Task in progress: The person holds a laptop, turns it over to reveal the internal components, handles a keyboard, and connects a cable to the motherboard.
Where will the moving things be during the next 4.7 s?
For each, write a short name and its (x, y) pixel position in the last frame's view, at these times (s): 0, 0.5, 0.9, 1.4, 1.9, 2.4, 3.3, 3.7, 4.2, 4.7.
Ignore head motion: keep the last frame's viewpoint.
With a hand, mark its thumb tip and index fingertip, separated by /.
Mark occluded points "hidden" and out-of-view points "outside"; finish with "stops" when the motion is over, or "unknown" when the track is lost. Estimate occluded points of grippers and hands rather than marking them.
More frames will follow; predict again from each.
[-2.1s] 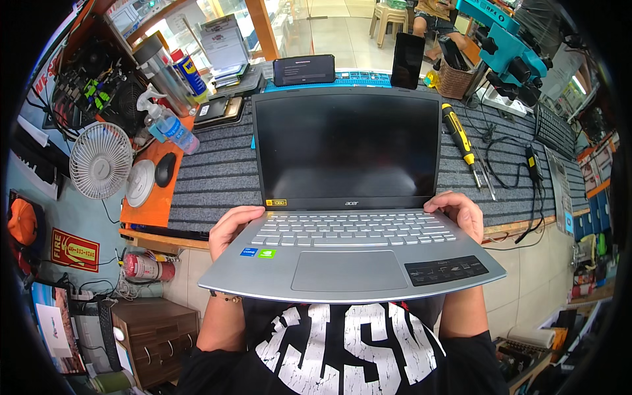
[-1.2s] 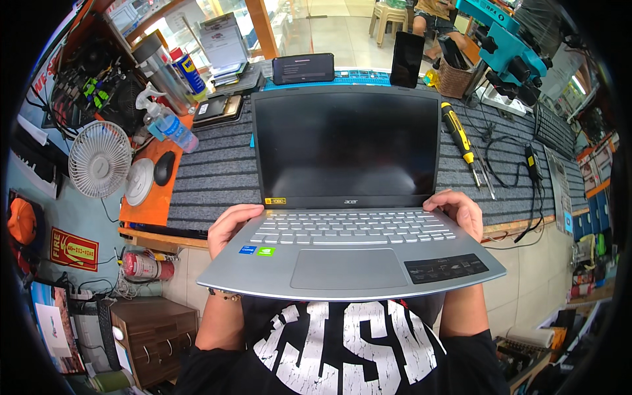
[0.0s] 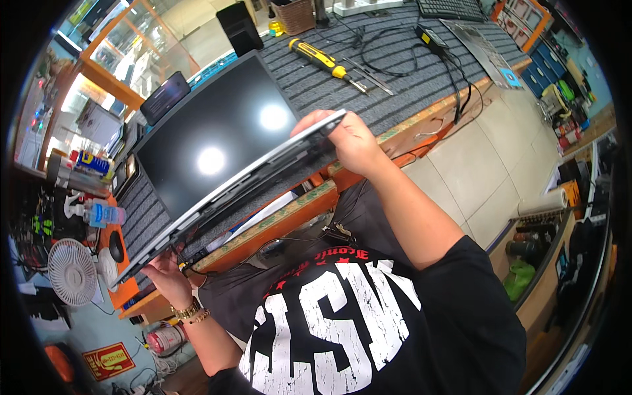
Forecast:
left hand: (140, 270)/(158, 241) (138, 271)/(157, 239) (138, 271)/(158, 241) (138, 270)/(158, 239) (137, 269)/(157, 238) (138, 270)/(159, 240) (143, 267)/(169, 241) stops
right hand: (320, 113)/(300, 134) (317, 118)/(298, 138) (318, 119)/(298, 138) (315, 121)/(297, 136) (312, 118)/(300, 136) (314, 121)/(297, 138) (315, 124)/(301, 141) stops

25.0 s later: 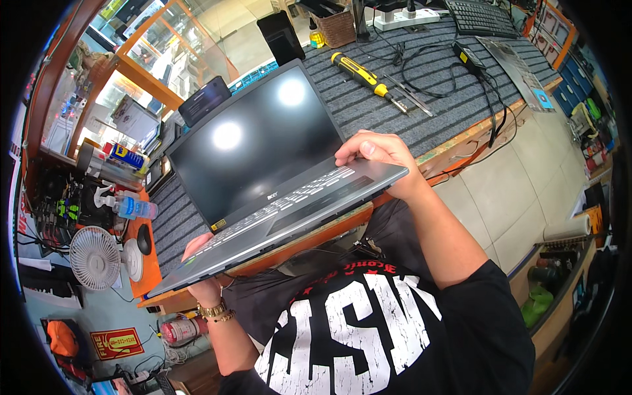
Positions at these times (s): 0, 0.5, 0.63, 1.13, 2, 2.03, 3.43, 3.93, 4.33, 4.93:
left hand: (183, 260)/(209, 243) (185, 262)/(207, 239) (193, 260)/(208, 238) (204, 251)/(213, 236) (206, 251)/(211, 235) (205, 251)/(211, 235) (202, 252)/(213, 236) (199, 258)/(213, 236) stops
right hand: (361, 145)/(344, 158) (362, 145)/(344, 158) (365, 146)/(346, 158) (378, 139)/(353, 155) (382, 136)/(354, 152) (382, 136)/(354, 152) (378, 139)/(352, 153) stops

